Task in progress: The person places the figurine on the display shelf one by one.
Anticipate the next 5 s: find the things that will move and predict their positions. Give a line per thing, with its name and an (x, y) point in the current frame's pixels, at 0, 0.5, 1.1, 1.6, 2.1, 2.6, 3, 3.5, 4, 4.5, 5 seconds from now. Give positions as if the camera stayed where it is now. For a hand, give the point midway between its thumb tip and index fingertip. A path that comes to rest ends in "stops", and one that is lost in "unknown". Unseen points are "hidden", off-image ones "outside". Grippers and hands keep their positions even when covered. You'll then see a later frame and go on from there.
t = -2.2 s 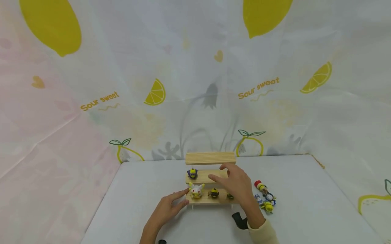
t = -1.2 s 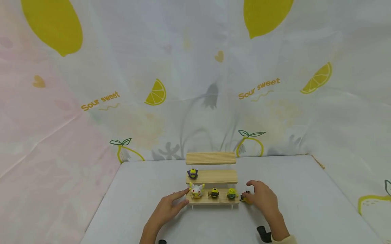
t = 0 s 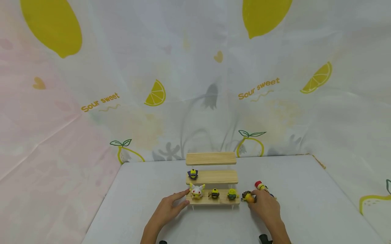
orange-headed minion figurine: (249, 197) (250, 195) (250, 190) (249, 183) (242, 176) (229, 172) (221, 171) (214, 172) stops
right hand: (248, 202) (249, 198) (249, 192) (248, 184) (241, 178) (227, 173) (218, 172) (212, 173) (210, 175) stops

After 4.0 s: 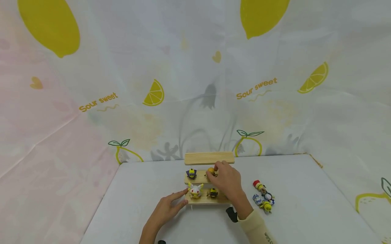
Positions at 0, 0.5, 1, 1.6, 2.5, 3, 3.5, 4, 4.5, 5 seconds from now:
right hand: (208, 174) (208, 176) (209, 176) (221, 180) (241, 189) (251, 199) (256, 204) (261, 206) (266, 209) (266, 205)

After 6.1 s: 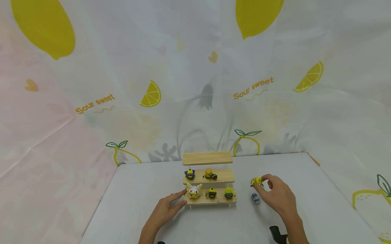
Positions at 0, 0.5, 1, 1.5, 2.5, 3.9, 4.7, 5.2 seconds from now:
yellow and gray minion figurine: (257, 182) (246, 174) (235, 171) (230, 171) (228, 172) stops
right hand: (255, 184) (244, 176) (232, 175) (228, 174) (224, 173) (244, 187) (249, 198) (250, 199)

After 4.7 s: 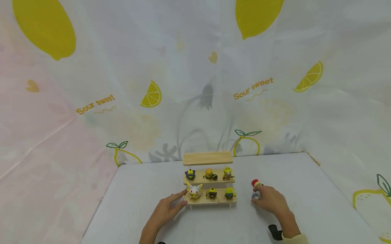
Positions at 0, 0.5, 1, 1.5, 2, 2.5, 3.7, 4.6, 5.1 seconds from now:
small light blue figurine: (256, 196) (256, 194) (255, 195) (254, 191) (250, 179) (236, 166) (195, 150) (190, 154) (189, 155)
right hand: (250, 198) (250, 199) (251, 200) (250, 195) (245, 182) (231, 169) (191, 153) (186, 157) (186, 160)

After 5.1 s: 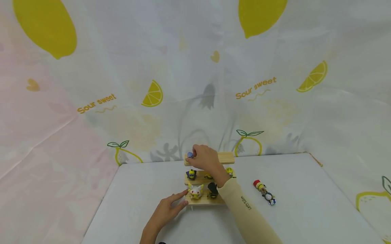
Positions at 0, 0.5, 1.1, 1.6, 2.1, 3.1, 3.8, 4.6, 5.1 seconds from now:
right hand: (187, 160) (186, 158) (185, 157) (197, 155) (217, 155) (245, 173) (259, 189) (265, 195) (267, 194)

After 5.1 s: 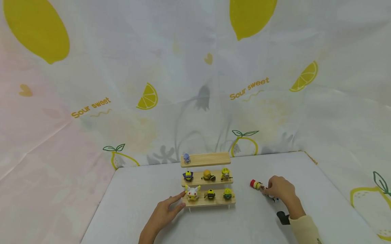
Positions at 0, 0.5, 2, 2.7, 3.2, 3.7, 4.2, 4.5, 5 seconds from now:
black and white figurine: (272, 197) (271, 193) (238, 152) (215, 151) (203, 153) (200, 157) stops
right hand: (264, 193) (266, 190) (235, 147) (211, 146) (198, 149) (195, 152) (198, 151) (207, 152) (221, 158)

